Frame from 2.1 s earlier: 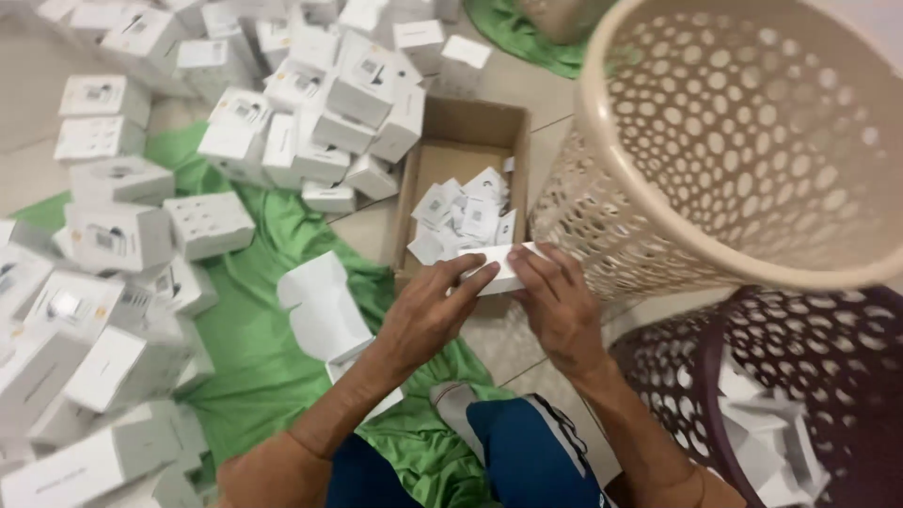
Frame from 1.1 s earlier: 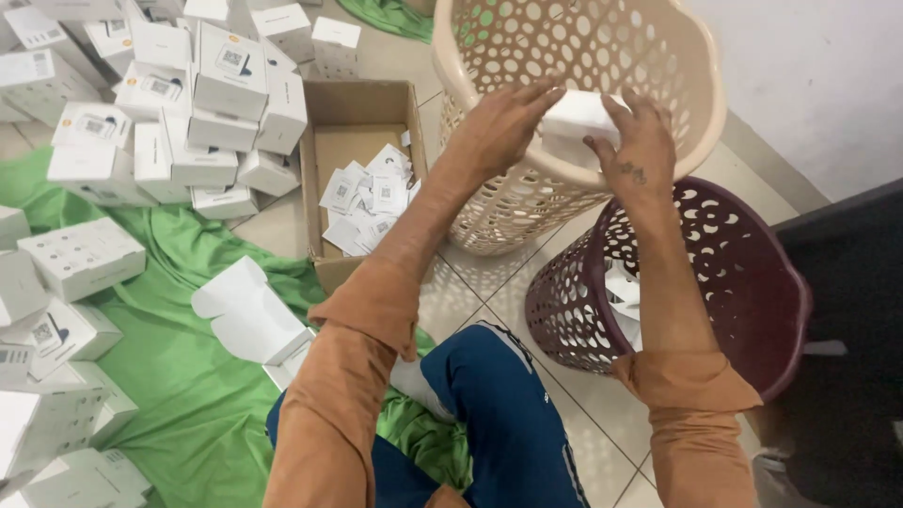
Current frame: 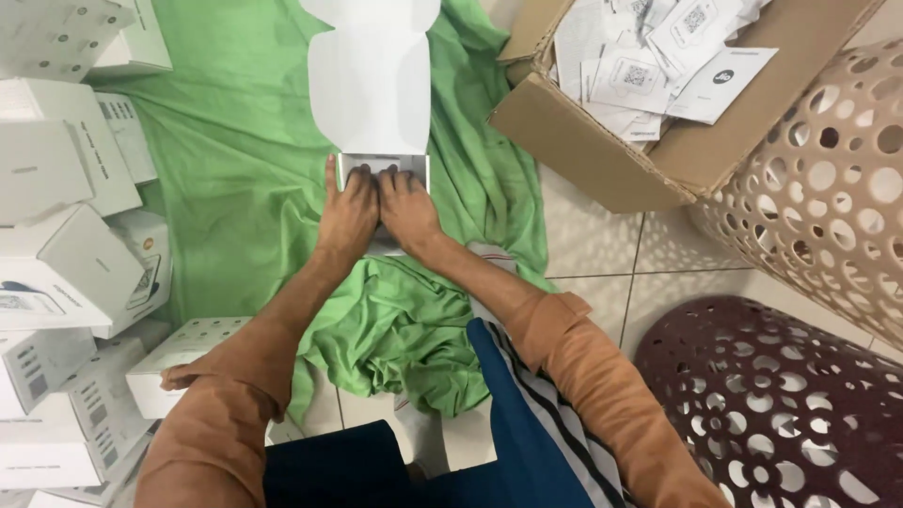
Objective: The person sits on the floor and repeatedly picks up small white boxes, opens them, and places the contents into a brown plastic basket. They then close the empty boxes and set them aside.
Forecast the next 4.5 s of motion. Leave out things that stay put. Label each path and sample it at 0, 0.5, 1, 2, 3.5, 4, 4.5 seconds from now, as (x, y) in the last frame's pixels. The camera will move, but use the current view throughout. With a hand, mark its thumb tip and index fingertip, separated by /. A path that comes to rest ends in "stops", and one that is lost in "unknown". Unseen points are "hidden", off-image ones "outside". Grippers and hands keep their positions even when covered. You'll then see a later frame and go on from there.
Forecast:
small white product box: (382, 190) (406, 201) (392, 202) (365, 224) (372, 192) hidden hidden
white paper leaflets: (381, 175) (459, 173) hidden hidden hidden hidden hidden
left hand: (370, 207)/(369, 177) (429, 205)/(437, 184) (307, 26)/(297, 10) (332, 223)/(326, 191) (354, 200)/(351, 189) unknown
right hand: (390, 203)/(387, 177) (473, 206)/(461, 185) (594, 134)/(589, 92) (418, 235)/(421, 172) (427, 229)/(409, 169) outside (184, 287)/(156, 222)

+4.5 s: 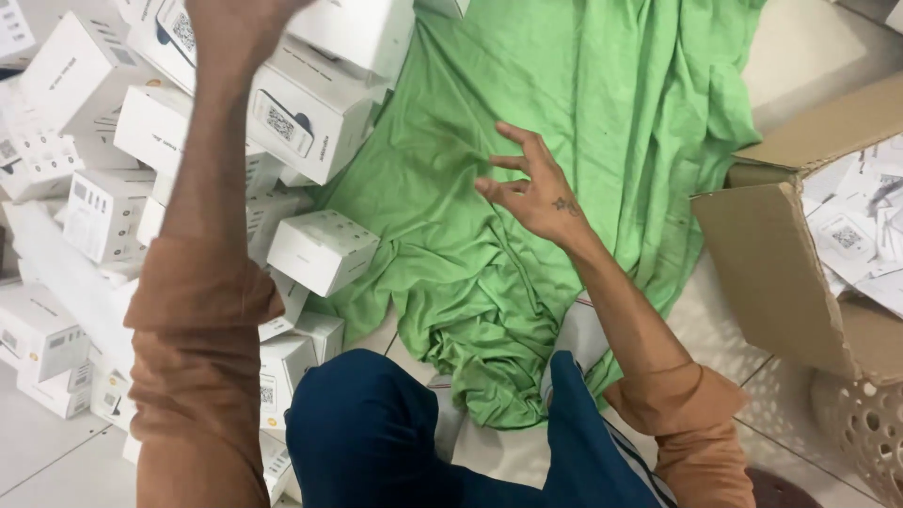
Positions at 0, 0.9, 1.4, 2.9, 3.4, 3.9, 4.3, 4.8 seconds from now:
small white product box: hidden (594, 251) (594, 248) (629, 229) (610, 228) (616, 250) (604, 260) (653, 303)
white cardboard divider flap: hidden hidden hidden (619, 222) (589, 238) (623, 256) (614, 263) outside
right hand: (482, 186)/(499, 123) (637, 274)/(662, 252) (638, 279)/(678, 241) (606, 276)/(591, 237) (613, 230)/(607, 208) (618, 293)/(653, 245) (621, 316)/(655, 278) outside

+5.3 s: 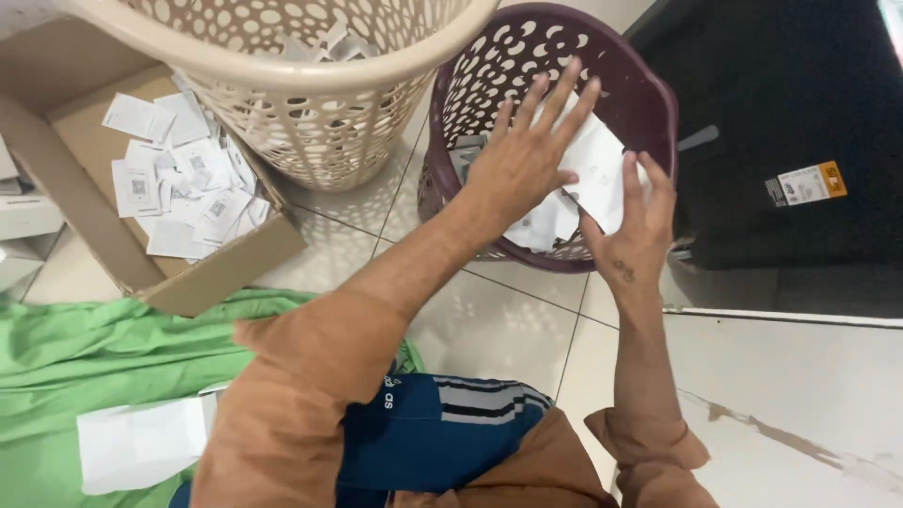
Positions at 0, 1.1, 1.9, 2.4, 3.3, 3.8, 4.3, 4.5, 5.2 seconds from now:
small white product box: (214, 423) (224, 414) (124, 418) (124, 418) (257, 394) (233, 392) (197, 385) (242, 390) (231, 390)
white folded cardboard insert: hidden (237, 412) (351, 37) hidden hidden hidden hidden hidden hidden
white QR code leaflet: hidden hidden hidden (238, 370) (246, 394) (228, 393) hidden hidden hidden
white booklet with round logo: hidden hidden hidden hidden hidden hidden (200, 380) (251, 378) (222, 385)
left hand: (583, 182)/(595, 82) (224, 426)/(212, 416) (328, 91)/outside outside (282, 407)/(256, 409) (253, 406)/(239, 409) (163, 262)/(145, 258) (274, 380)/(250, 383) (251, 389)/(227, 379)
right hand: (583, 212)/(623, 152) (254, 404)/(251, 399) (372, 170)/(387, 25) outside (279, 389)/(254, 391) (255, 390)/(250, 390) (240, 117)/(257, 105) (245, 309)/(236, 310) (240, 377)/(226, 377)

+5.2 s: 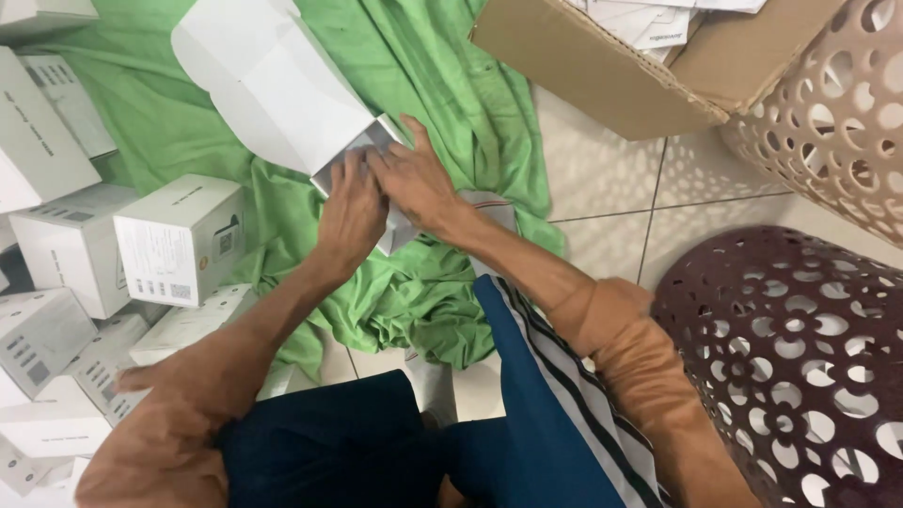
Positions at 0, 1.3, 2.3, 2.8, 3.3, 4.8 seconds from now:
small white product box: (372, 183) (398, 171) (373, 223) (375, 191) (353, 156) hidden
right hand: (388, 178)/(377, 160) outside (426, 195)/(388, 160) (455, 208)/(395, 185) (447, 235)/(402, 147) outside

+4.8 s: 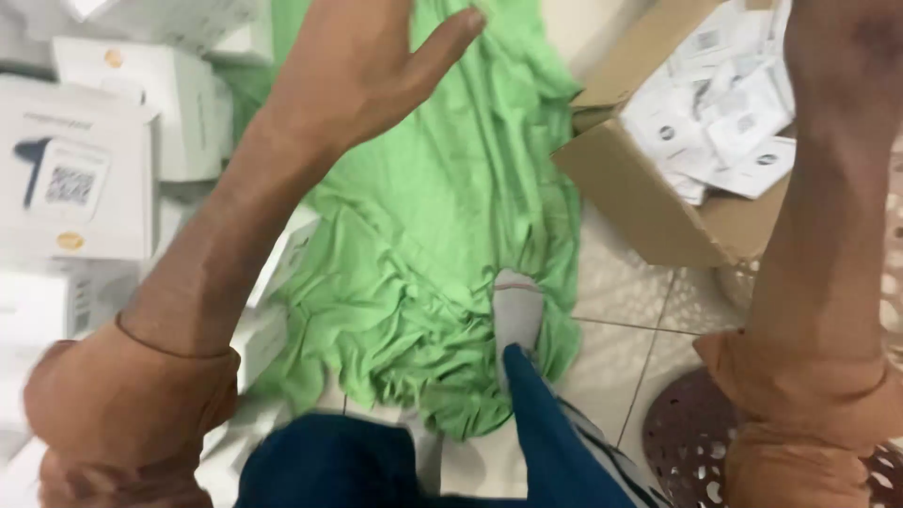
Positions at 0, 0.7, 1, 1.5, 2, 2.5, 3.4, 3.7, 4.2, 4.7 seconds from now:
small white product box: (282, 254) (226, 257) (377, 243) (446, 234) (436, 218) (424, 212) (479, 192) (479, 192) (483, 207) (488, 222)
white cardboard divider flap: hidden hidden hidden hidden (472, 217) (443, 216) (807, 390) outside hidden hidden
left hand: (467, 5)/outside (265, 297)/(195, 243) (323, 272)/(314, 223) (394, 234)/(386, 198) (349, 235)/(345, 208) (380, 280)/(389, 270) (741, 386)/(762, 354) outside outside (427, 216)/(433, 205)
right hand: (720, 50)/outside (266, 310)/(241, 238) (424, 236)/(436, 197) (524, 253)/(512, 247) (400, 260)/(383, 217) (454, 221)/(487, 179) (718, 378)/(879, 425) outside outside (602, 299)/(605, 274)

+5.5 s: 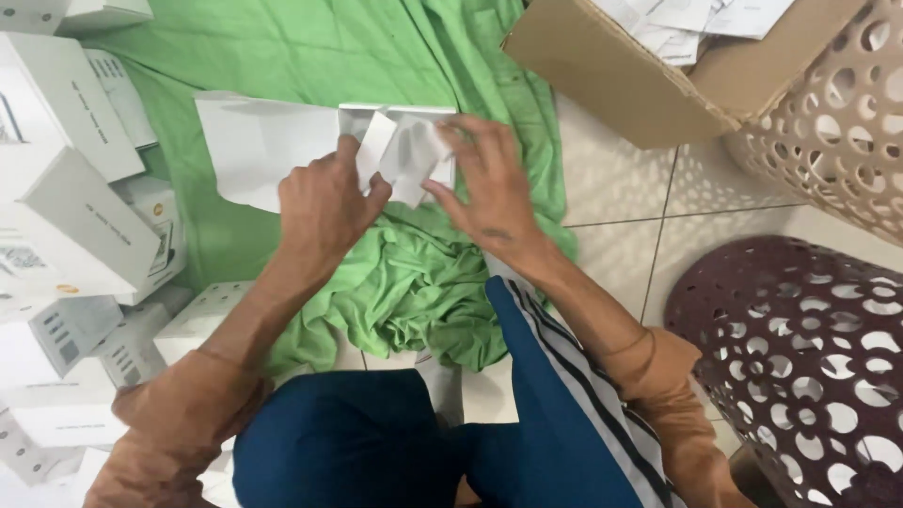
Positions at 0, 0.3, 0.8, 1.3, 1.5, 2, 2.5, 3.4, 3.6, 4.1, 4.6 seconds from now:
small white product box: (398, 152) outside outside outside outside (507, 195) (437, 177) (432, 173) (432, 175) (433, 178) (448, 187)
white folded cardboard insert: (402, 155) outside hidden hidden hidden hidden hidden hidden hidden hidden hidden
white QR code leaflet: hidden hidden hidden hidden (484, 189) (484, 189) hidden hidden hidden (430, 178) (437, 175)
left hand: (384, 183)/(351, 168) (639, 312)/(678, 207) unknown
right hand: (432, 196)/(437, 136) (640, 353)/(845, 265) unknown

